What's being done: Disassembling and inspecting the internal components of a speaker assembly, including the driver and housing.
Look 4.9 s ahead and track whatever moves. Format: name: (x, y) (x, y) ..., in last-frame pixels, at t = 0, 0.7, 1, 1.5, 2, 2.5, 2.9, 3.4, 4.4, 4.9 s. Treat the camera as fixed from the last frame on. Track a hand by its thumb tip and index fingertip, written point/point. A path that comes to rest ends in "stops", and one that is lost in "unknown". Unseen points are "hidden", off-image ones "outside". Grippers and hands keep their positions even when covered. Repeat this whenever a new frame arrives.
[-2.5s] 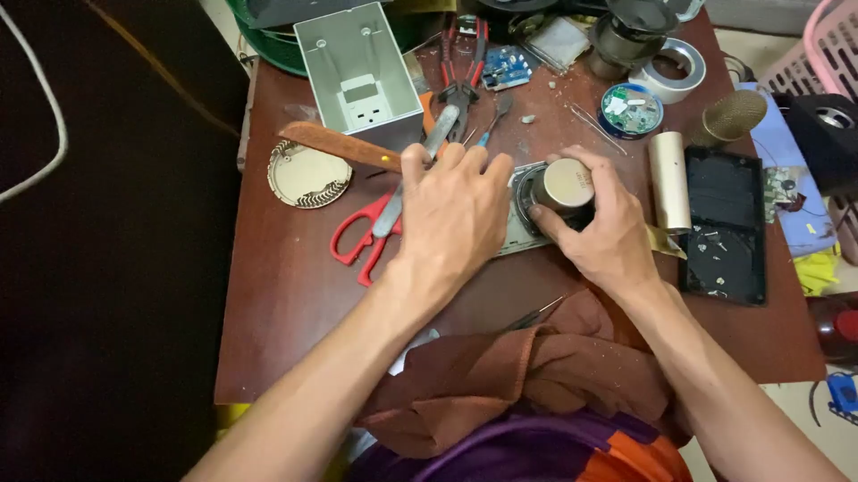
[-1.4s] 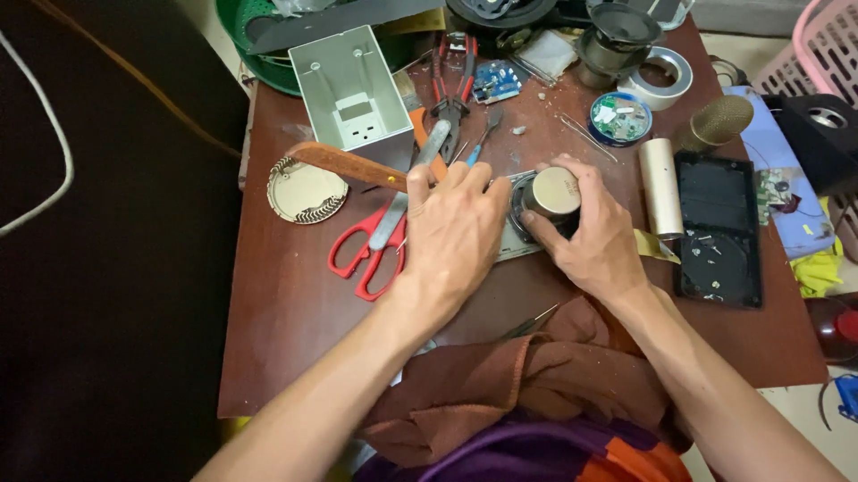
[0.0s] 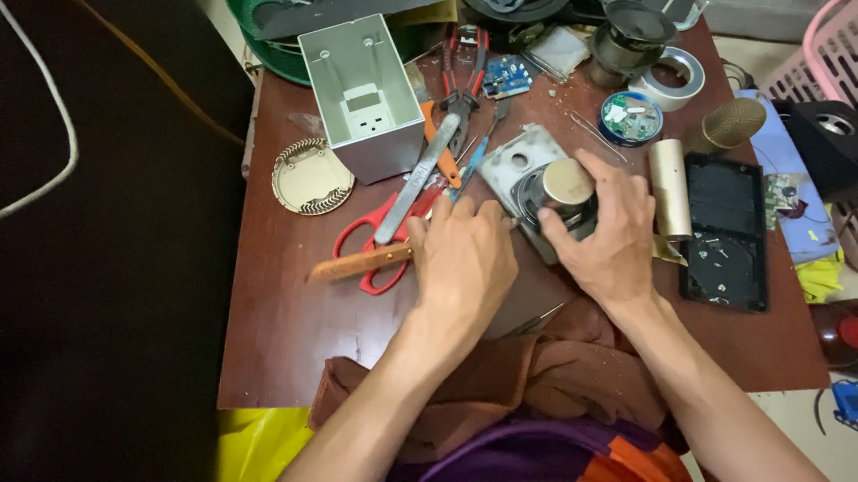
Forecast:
wooden-handled knife: (402, 252) (399, 307) (394, 309) (391, 301) (381, 302) (392, 297) (376, 325) (402, 270) (395, 278) (387, 295)
speaker driver on gray front panel: (543, 194) (539, 192) (538, 191) (539, 192) (538, 190) (539, 190) (575, 172) (572, 181) (617, 159) (548, 142)
left hand: (505, 226)/(493, 229) (503, 201)/(500, 209) (506, 197)/(498, 212) (508, 196)/(503, 209) (507, 199)/(503, 211) (520, 203)/(510, 215) (495, 218)/(496, 204) (516, 200)/(503, 206) (487, 212)/(485, 225) (483, 232)/(477, 226)
right hand: (544, 217)/(580, 152) (525, 218)/(568, 166) (526, 218)/(570, 169) (527, 218)/(571, 170) (528, 219)/(572, 171) (527, 220)/(572, 172) (534, 208)/(592, 167) (528, 214)/(592, 183) (564, 185)/(621, 173) (576, 193)/(535, 161)

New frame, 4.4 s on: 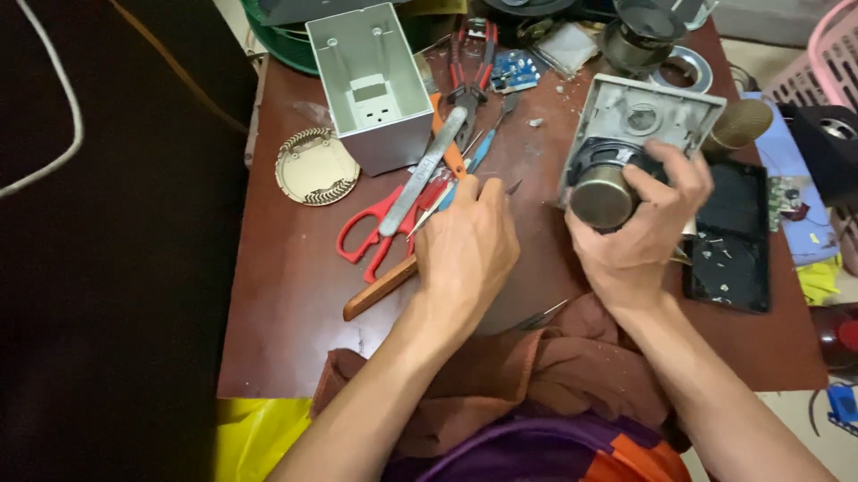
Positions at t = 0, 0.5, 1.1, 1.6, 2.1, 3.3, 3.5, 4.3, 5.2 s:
wooden-handled knife: (406, 269) (399, 286) (420, 263) stops
speaker driver on gray front panel: (627, 158) (557, 139) (552, 154) (599, 117) (595, 124) (584, 125) (583, 125) (588, 124) (574, 164)
blue toothbrush: (475, 159) (475, 159) (475, 170) (522, 167) (511, 172) (547, 191) (549, 191) (524, 177) (513, 180)
left hand: (493, 208)/(492, 220) (488, 229)/(482, 222) (443, 218)/(449, 215) (519, 183)/(498, 195) (493, 188)/(485, 224) (540, 227)/(523, 239) (537, 225)/(515, 242) (513, 211)/(499, 226) (497, 210)/(505, 193)
right hand: (572, 183)/(632, 171) (583, 191)/(544, 158) (544, 173)/(562, 163) (606, 124)/(598, 130) (609, 137)/(601, 120) (601, 160)/(627, 145) (604, 167)/(625, 147) (615, 168)/(633, 150) (642, 174)/(637, 174)

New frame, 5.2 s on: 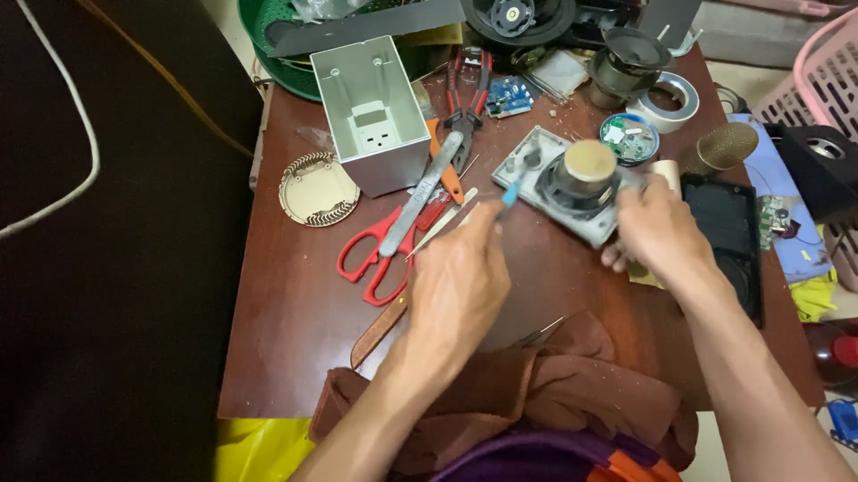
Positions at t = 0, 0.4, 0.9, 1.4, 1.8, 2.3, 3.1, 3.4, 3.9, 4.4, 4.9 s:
wooden-handled knife: (401, 304) (401, 304) (401, 304) (401, 304) (401, 304) (401, 304) (401, 304) (472, 223) (379, 283) (391, 270) (391, 266)
speaker driver on gray front panel: (567, 185) (559, 185) (555, 186) (557, 187) (560, 183) (564, 185) (561, 216) stops
blue toothbrush: (507, 202) (519, 239) (516, 231) (537, 190) (539, 199) (553, 221) (477, 173) (508, 187) stops
left hand: (492, 231)/(500, 215) (518, 289)/(521, 256) (510, 276)/(514, 251) (518, 237)/(517, 224) (505, 258)/(505, 235) (517, 279)/(511, 246) (436, 225)/(435, 192) (460, 254)/(453, 247) (458, 236)/(458, 240) (470, 229)/(470, 244) (470, 231)/(469, 246)
right hand: (632, 195)/(629, 194) (598, 205)/(594, 163) (555, 214)/(594, 172) (553, 213)/(594, 174) (558, 210)/(600, 173) (559, 212)/(602, 171) (560, 250)/(602, 209) stops

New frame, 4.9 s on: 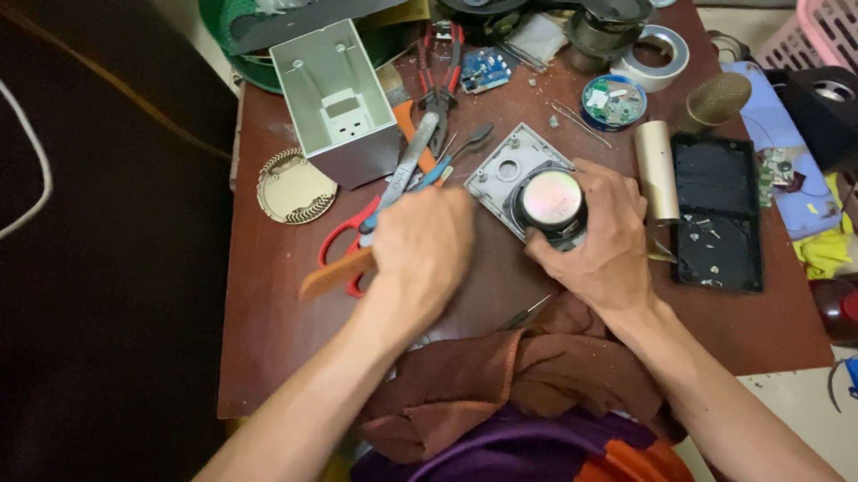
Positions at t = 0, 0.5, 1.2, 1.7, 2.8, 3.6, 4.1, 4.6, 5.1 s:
wooden-handled knife: (365, 260) (363, 263) (365, 249) (363, 254) (340, 302) (367, 193) (364, 197) (329, 237) (379, 192)
left hand: (443, 216)/(446, 232) (438, 212)/(441, 225) (441, 198)/(440, 213) (437, 203)/(437, 217) (431, 230)/(439, 226) (461, 196)/(465, 193) (460, 197)/(464, 193) (438, 220)/(434, 221) (487, 203)/(482, 216)
right hand: (532, 231)/(569, 183) (534, 231)/(569, 183) (516, 235)/(563, 181) (514, 233)/(558, 184) (564, 211)/(546, 137) (488, 221)/(574, 133) (490, 220)/(571, 132) (551, 224)/(578, 115) (501, 241)/(570, 117)

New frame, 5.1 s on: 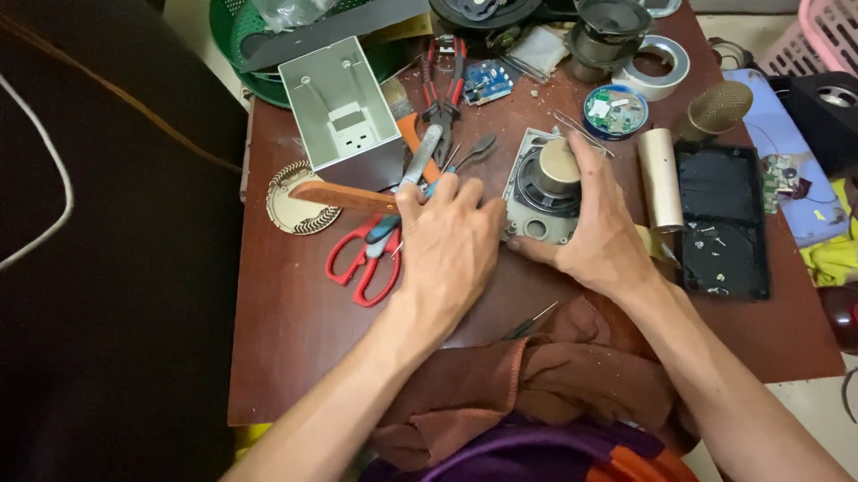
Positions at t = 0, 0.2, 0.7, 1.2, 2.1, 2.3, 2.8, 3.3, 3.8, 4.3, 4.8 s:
wooden-handled knife: (386, 204) (387, 196) (371, 221) (416, 273) stops
speaker driver on gray front panel: (547, 191) (543, 191) (539, 202) (536, 205) (583, 139) (582, 142) (591, 137) (576, 148) (532, 177) (537, 181) hidden
blue toothbrush: (436, 187) (436, 187) (436, 187) (436, 187) (442, 159) (501, 161) (509, 196) (463, 190) (453, 217) stops
gray plastic speaker housing: (342, 115) (342, 115) (342, 115) (342, 115) (342, 115) (342, 115) (342, 115) (342, 115) (342, 115) (351, 107) (515, 118)
left hand: (492, 213)/(488, 225) (491, 206)/(487, 214) (466, 211)/(468, 214) (492, 251)/(488, 233) (444, 205)/(443, 160) (500, 228)/(502, 158) (499, 260)/(504, 204) (459, 248)/(461, 197) (429, 213)/(411, 160) (383, 144)/(369, 137) (401, 158)/(455, 129)
right hand: (506, 251)/(574, 128) (510, 250)/(563, 128) (507, 262)/(560, 140) (548, 176)/(600, 159) (630, 129)/(618, 121) (634, 136)/(628, 128) (634, 131)/(624, 129) (618, 138)/(612, 140) (573, 165)/(590, 148) (578, 189)/(589, 169) (575, 209)/(549, 174)

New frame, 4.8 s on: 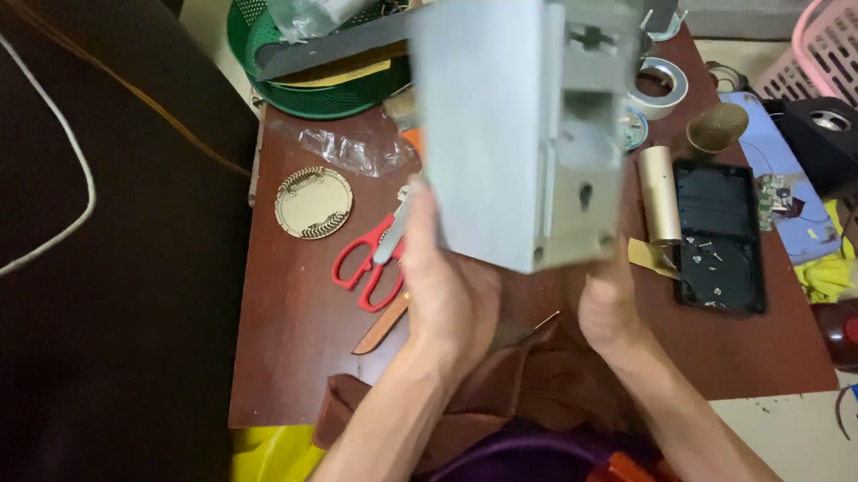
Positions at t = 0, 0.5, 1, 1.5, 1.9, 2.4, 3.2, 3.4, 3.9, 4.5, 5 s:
speaker driver on gray front panel: hidden hidden hidden hidden hidden hidden (602, 203) (603, 177) hidden hidden hidden
gray plastic speaker housing: (523, 134) (568, 160) (548, 167) (559, 164) (561, 166) (539, 155) (543, 158) (540, 153) (548, 155) (542, 150) (585, 175)
left hand: (418, 168)/(466, 143) (494, 192)/(510, 183) (579, 241)/(496, 163) (588, 236)/(505, 175) (598, 240)/(510, 181) (571, 222)/(493, 191) (569, 189)/(480, 186) (565, 195)/(471, 186) (567, 212)/(482, 196) (579, 221)/(486, 193) (600, 280)/(510, 193)
right hand: (579, 221)/(554, 187) (626, 192)/(621, 146) (594, 214)/(598, 168) (600, 194)/(587, 179) (605, 200)/(586, 194) (618, 158)/(594, 173) (610, 155)/(587, 141) (611, 162)/(583, 146) (607, 158)/(562, 161) (613, 160)/(569, 149) (625, 170)/(581, 163)

